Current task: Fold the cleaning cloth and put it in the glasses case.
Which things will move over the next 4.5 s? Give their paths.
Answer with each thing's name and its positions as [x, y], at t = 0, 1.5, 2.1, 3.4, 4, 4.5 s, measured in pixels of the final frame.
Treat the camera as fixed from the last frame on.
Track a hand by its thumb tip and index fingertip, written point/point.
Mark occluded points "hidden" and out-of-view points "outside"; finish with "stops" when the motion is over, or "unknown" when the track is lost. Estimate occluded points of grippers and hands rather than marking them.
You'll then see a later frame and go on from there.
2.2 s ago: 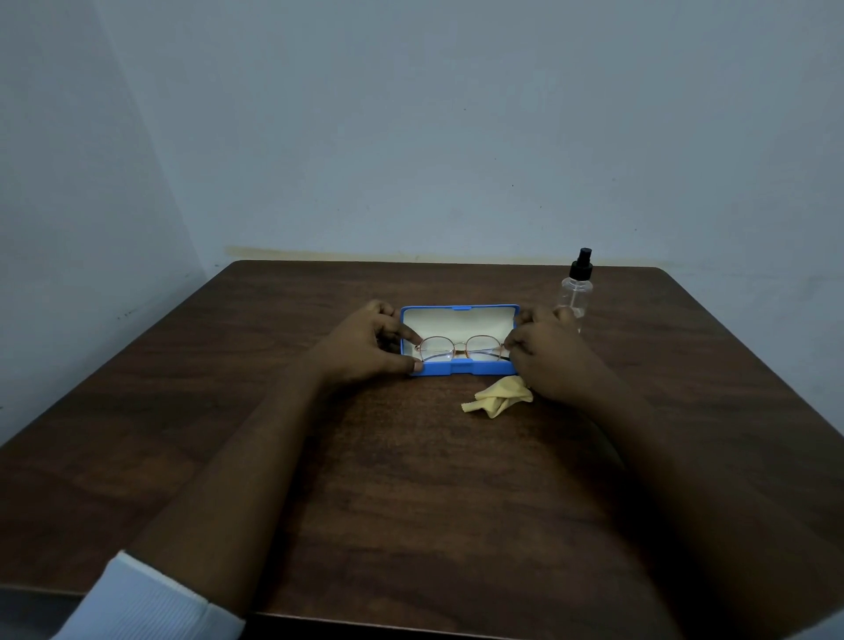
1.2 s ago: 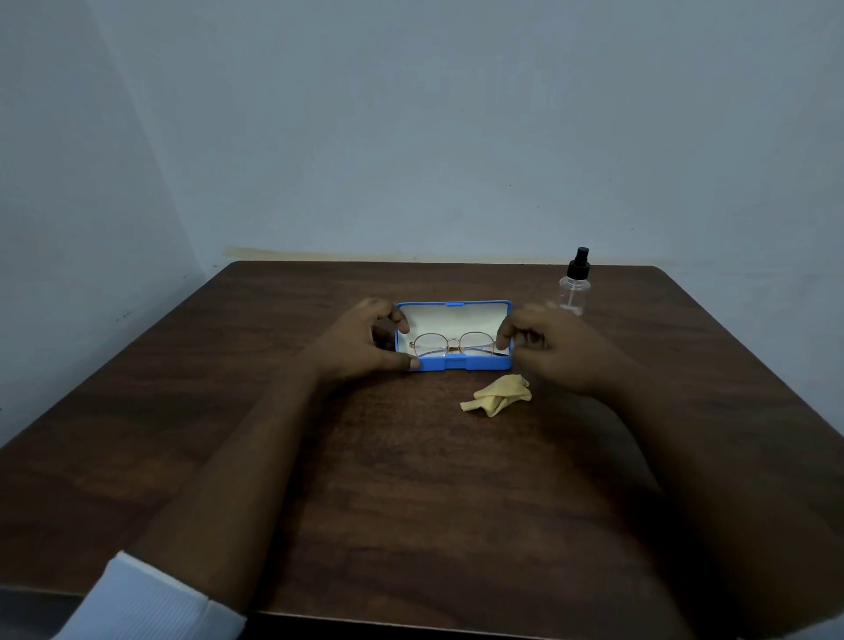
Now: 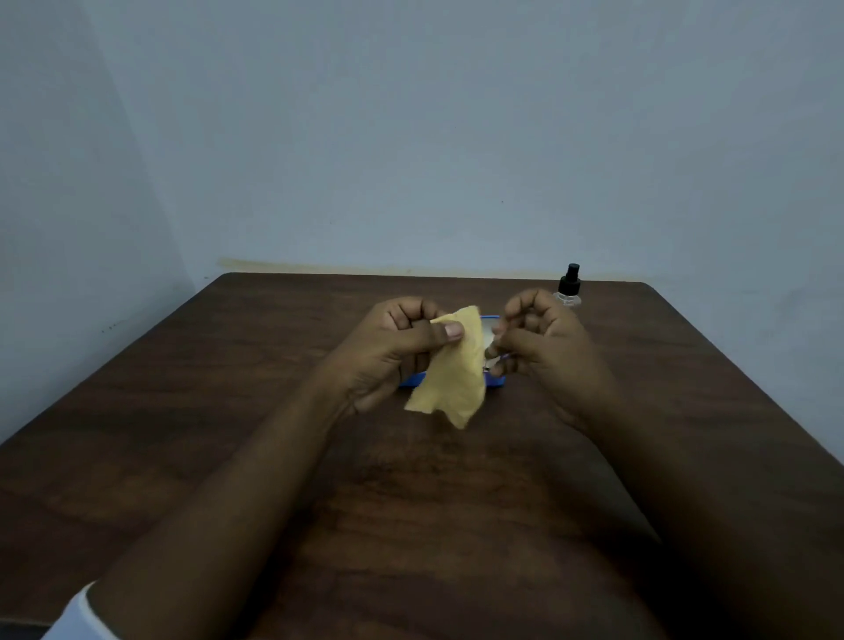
yellow cleaning cloth: [452, 369] [461, 373] [424, 358] [468, 349] [476, 359] [483, 364]
left hand: [456, 335]/[444, 330] [416, 279]/[423, 274] [399, 263]/[407, 268] [405, 272]/[410, 288] [420, 288]/[419, 288] [414, 288]/[421, 272]
right hand: [501, 340]/[506, 319] [469, 334]/[451, 325] [481, 350]/[461, 344] [543, 275]/[531, 288] [536, 283]/[525, 301] [519, 301]/[517, 307]

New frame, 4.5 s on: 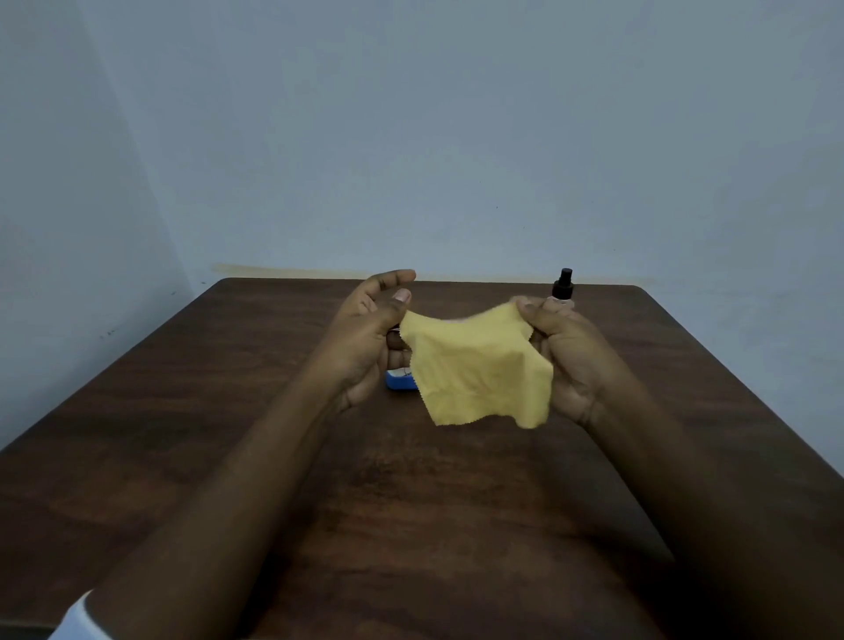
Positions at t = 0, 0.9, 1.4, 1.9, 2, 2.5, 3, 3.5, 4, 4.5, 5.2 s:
yellow cleaning cloth: [479, 367] [462, 335] [464, 329] [466, 325] [466, 324] [473, 343] [474, 353] [456, 390] [448, 356] [444, 359] [446, 377]
left hand: [411, 293]/[417, 278] [409, 296]/[363, 230] [409, 303]/[386, 249] [406, 304]/[392, 252] [403, 300]/[389, 248] [404, 314]/[417, 308] [423, 309]/[422, 271] [451, 328]/[445, 275] [439, 325]/[422, 255] [436, 332]/[423, 266] [448, 323]/[437, 283]
right hand: [513, 305]/[511, 311] [532, 299]/[544, 268] [537, 295]/[540, 280] [536, 297]/[533, 282] [540, 293]/[539, 278] [540, 309]/[535, 286] [529, 325]/[499, 306] [461, 350]/[449, 357] [480, 327]/[468, 334] [482, 326]/[472, 325] [473, 334]/[470, 338]

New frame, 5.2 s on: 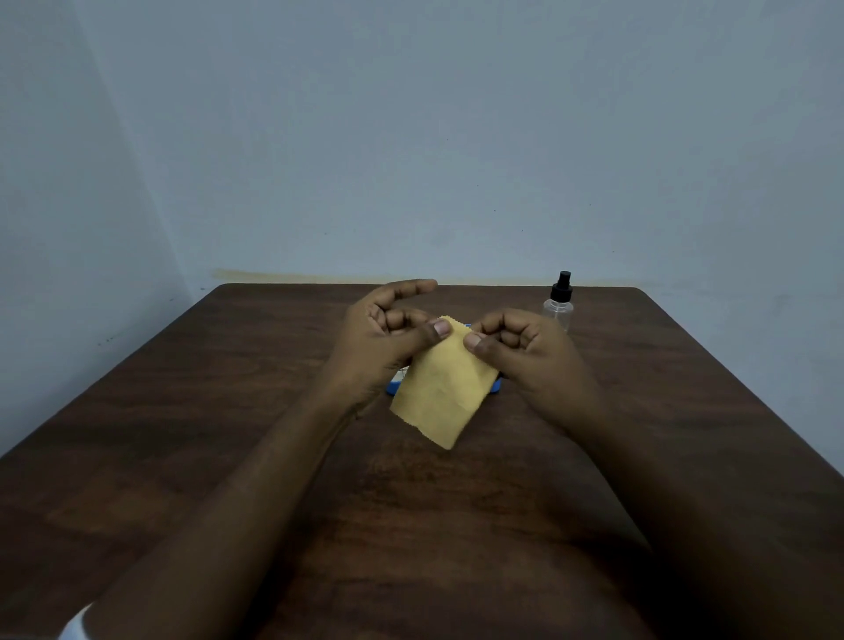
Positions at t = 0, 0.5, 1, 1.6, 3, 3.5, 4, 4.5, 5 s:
yellow cleaning cloth: [444, 383] [469, 387] [446, 352] [447, 355] [461, 337] stops
left hand: [446, 328]/[434, 287] [459, 360]/[460, 308] [434, 324]/[427, 295] [440, 330]/[427, 286] [418, 314]/[429, 301] [409, 319]/[429, 312] [414, 321]/[436, 311] [440, 328]/[440, 302] [445, 337]/[442, 303]
right hand: [471, 338]/[467, 343] [488, 321]/[476, 324] [474, 324]/[453, 328] [476, 333]/[459, 336] [512, 317]/[493, 311] [519, 315]/[500, 314] [512, 317]/[505, 316] stops

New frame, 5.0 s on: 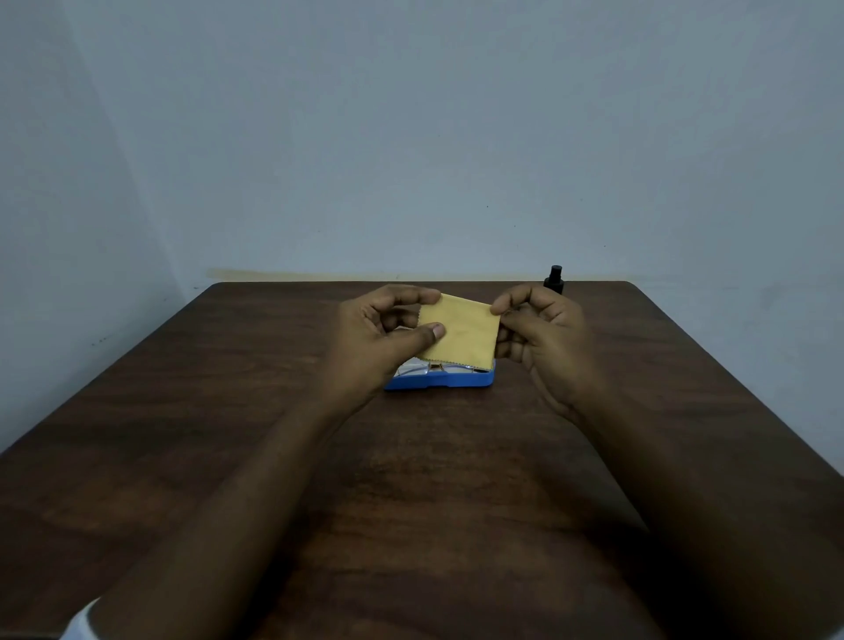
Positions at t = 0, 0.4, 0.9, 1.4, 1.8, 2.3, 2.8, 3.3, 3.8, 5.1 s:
yellow cleaning cloth: [458, 331] [456, 325] [446, 328] [450, 319] [451, 322] [449, 322] [453, 324] [453, 321] [443, 329] [439, 364]
left hand: [438, 332]/[434, 298] [423, 315]/[427, 293] [420, 328]/[422, 298] [419, 320]/[403, 269] [411, 315]/[416, 288] [404, 314]/[415, 297] [405, 316]/[419, 303] [423, 320]/[413, 288] [415, 324]/[413, 300] [413, 361]/[415, 340]
right hand: [502, 312]/[493, 314] [483, 320]/[499, 290] [475, 335]/[486, 306] [496, 315]/[491, 284] [505, 315]/[483, 308] [495, 320]/[485, 319] [501, 322]/[486, 322] [485, 323]/[495, 299] [479, 328]/[481, 315] [463, 353]/[459, 346]

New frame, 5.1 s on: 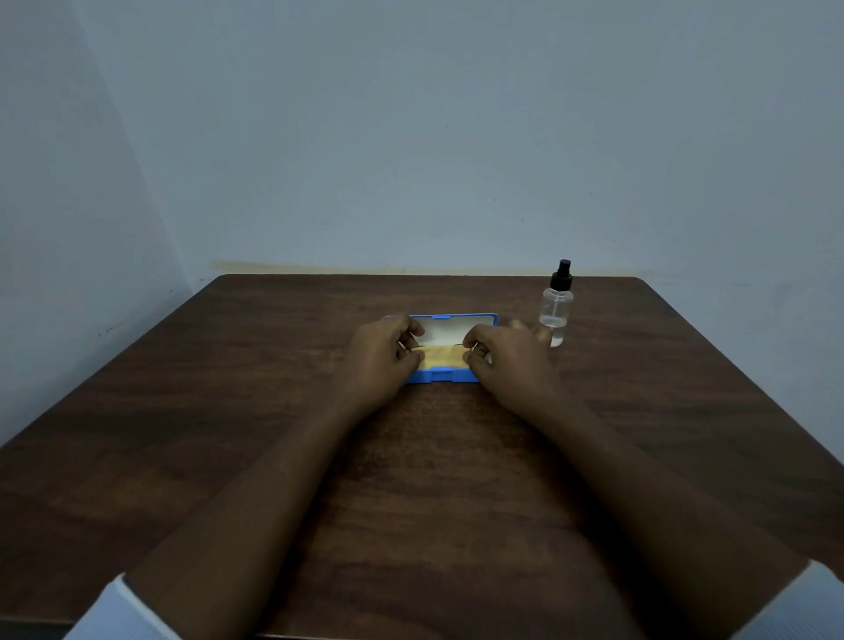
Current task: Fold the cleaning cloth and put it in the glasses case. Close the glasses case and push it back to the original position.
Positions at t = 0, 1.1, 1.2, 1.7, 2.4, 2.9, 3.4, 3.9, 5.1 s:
left hand: [418, 354]/[420, 332] [416, 351]/[417, 354] [416, 351]/[417, 355] [370, 297]/[371, 317] [409, 386]/[392, 302] [412, 367]/[407, 312] [398, 299]/[418, 325] [418, 332]/[423, 341] [439, 346]/[417, 333]
right hand: [468, 347]/[464, 339] [472, 348]/[467, 341] [473, 346]/[468, 342] [477, 334]/[492, 285] [472, 384]/[500, 298] [500, 307]/[488, 315] [492, 322]/[482, 328] [486, 334]/[488, 328] [463, 353]/[475, 331]

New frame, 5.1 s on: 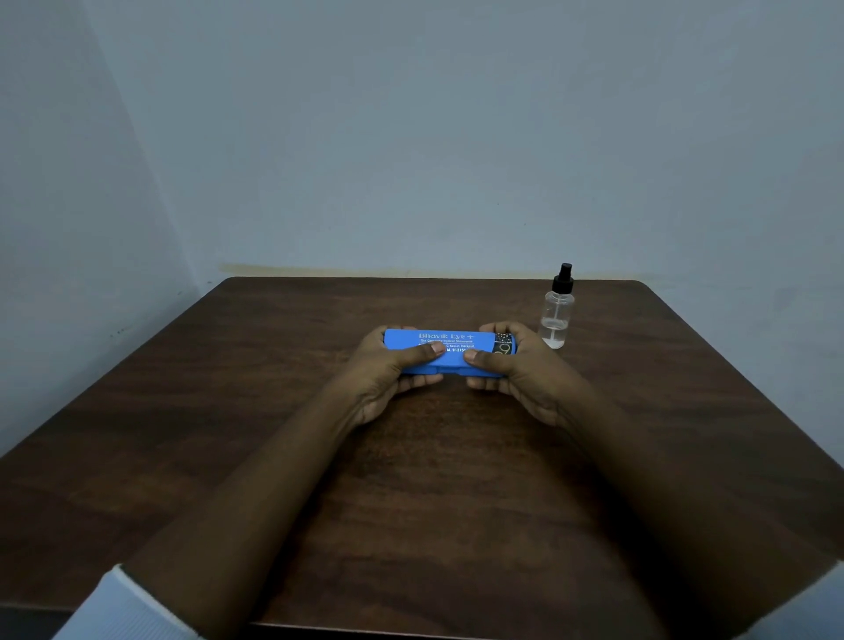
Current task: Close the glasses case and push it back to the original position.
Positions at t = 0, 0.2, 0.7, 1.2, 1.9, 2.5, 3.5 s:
blue glasses case: [450, 352] [452, 349] [450, 345] [451, 307] [450, 298] [457, 292] [457, 292]
clear spray bottle with black cap: [558, 306] [558, 306] [558, 306] [558, 306] [558, 306] [558, 306] [530, 276]
left hand: [443, 349]/[421, 336] [444, 347]/[422, 332] [422, 336]/[392, 319] [420, 305]/[401, 298] [426, 290]/[407, 291] [501, 348]/[477, 313] [510, 364]/[485, 332]
right hand: [466, 356]/[478, 334] [469, 356]/[479, 335] [480, 346]/[499, 323] [484, 306]/[490, 297] [485, 291]/[498, 276] [560, 295]/[593, 278] [520, 295]/[537, 271]

